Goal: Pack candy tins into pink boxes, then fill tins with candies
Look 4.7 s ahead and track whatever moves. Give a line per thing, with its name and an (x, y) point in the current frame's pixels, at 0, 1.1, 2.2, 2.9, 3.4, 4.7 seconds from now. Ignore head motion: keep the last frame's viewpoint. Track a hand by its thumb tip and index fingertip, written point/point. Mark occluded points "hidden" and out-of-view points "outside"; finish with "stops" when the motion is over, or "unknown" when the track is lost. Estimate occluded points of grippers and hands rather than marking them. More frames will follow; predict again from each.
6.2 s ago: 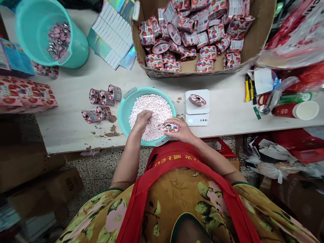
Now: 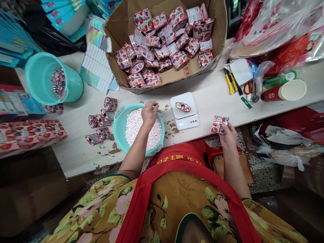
pink strawberry candy tin: (183, 107) (183, 107) (181, 103) (109, 134) stops
pink strawberry candy tin: (220, 125) (212, 124) (208, 119) (186, 116) (165, 116) (144, 128)
left hand: (157, 106)/(158, 106) (149, 119)/(150, 121) (178, 107)/(179, 101) (111, 135)/(104, 134) (153, 119)/(150, 118) (114, 119)/(126, 126)
right hand: (221, 124)/(225, 121) (213, 123)/(217, 121) (209, 118)/(214, 116) (183, 115)/(190, 111) (159, 120)/(166, 111) (140, 135)/(138, 127)

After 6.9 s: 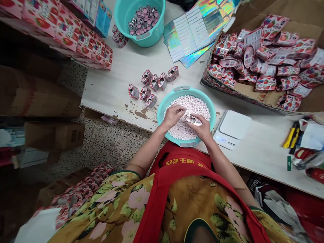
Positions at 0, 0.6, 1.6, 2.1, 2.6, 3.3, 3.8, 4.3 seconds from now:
pink strawberry candy tin: (193, 120) (201, 120) (241, 127) stops
pink strawberry candy tin: hidden hidden (256, 52) (289, 60) (201, 122) (194, 119) stops
left hand: (185, 113)/(186, 111) (148, 100)/(150, 99) (197, 116)/(192, 114) (186, 104)/(188, 110) (190, 99)/(191, 107) (193, 98)/(189, 105) (196, 97)/(193, 106) (195, 97)/(193, 106)
right hand: (187, 123)/(190, 115) (195, 122)/(199, 115) (247, 56)/(256, 53) (283, 67)/(294, 54) (193, 126)/(197, 118) (190, 122)/(191, 116) stops

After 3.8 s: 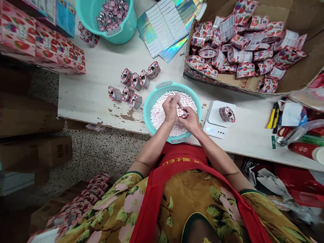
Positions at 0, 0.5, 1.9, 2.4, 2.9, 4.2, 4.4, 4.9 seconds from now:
pink strawberry candy tin: (227, 115) (227, 115) (230, 110) (99, 83) (117, 101) (113, 102) stops
pink strawberry candy tin: (183, 113) (181, 113) (239, 130) (225, 114) stops
pink strawberry candy tin: (208, 52) (208, 52) (208, 52) (208, 52) (206, 53) (181, 116) (180, 114) (181, 111)
left hand: (177, 90)/(177, 100) (177, 91)/(177, 101) (224, 112)/(226, 114) (107, 82)/(104, 90) (121, 97)/(121, 99) (174, 96)/(172, 101) (173, 93)/(171, 100) (170, 88)/(172, 98)
right hand: (179, 117)/(180, 110) (177, 117)/(178, 110) (236, 132)/(241, 128) (240, 98)/(250, 91) (208, 60)/(210, 51) (177, 120)/(178, 113) (177, 118)/(177, 111) (178, 115)/(178, 108)

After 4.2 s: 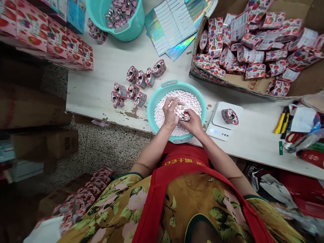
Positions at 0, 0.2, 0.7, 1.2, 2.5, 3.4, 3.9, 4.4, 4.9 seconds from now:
pink strawberry candy tin: (230, 117) (230, 117) (230, 117) (230, 117) (230, 117) (195, 91) (129, 108) stops
pink strawberry candy tin: (184, 116) (184, 115) (184, 112) (188, 111) (186, 112) (236, 115) stops
pink strawberry candy tin: (227, 58) (227, 58) (227, 58) (227, 58) (227, 58) (227, 58) (221, 76) (215, 94) (210, 112)
left hand: (178, 97)/(176, 101) (178, 93)/(176, 100) (175, 88)/(177, 98) (185, 88)/(185, 98) (174, 88)/(177, 94) (192, 100)/(192, 96) (131, 110)/(130, 110) (193, 124)/(194, 116) (176, 105)/(175, 104)
right hand: (181, 120)/(182, 113) (181, 118)/(181, 111) (182, 116)/(182, 109) (183, 114)/(183, 108) (182, 116)/(183, 108) (235, 117)/(243, 116) unknown

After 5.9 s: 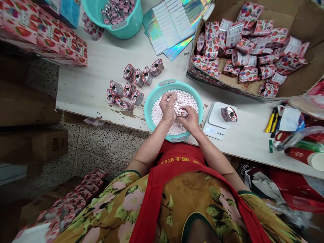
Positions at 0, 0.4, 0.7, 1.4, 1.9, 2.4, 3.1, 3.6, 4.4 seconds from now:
pink strawberry candy tin: (229, 115) (229, 115) (229, 115) (229, 115) (229, 115) (229, 115) (136, 104) (137, 101) (137, 101)
pink strawberry candy tin: (182, 113) (184, 112) (184, 112) (186, 117) (185, 116) (219, 131) (227, 113) (227, 113) hidden
pink strawberry candy tin: (239, 59) (239, 59) (239, 59) (239, 59) (239, 59) (239, 59) (239, 59) (231, 75) (214, 108)
left hand: (175, 91)/(174, 96) (180, 91)/(176, 93) (183, 89)/(181, 95) (166, 95)/(167, 101) (180, 92)/(181, 106) (204, 103)/(202, 106) (139, 108)/(138, 109) (146, 104)/(146, 105) (178, 104)/(176, 108)
right hand: (179, 117)/(179, 109) (182, 116)/(181, 108) (182, 115)/(181, 108) (183, 122)/(186, 114) (184, 120)/(183, 113) (214, 134)/(219, 127) (232, 111)/(244, 106) unknown

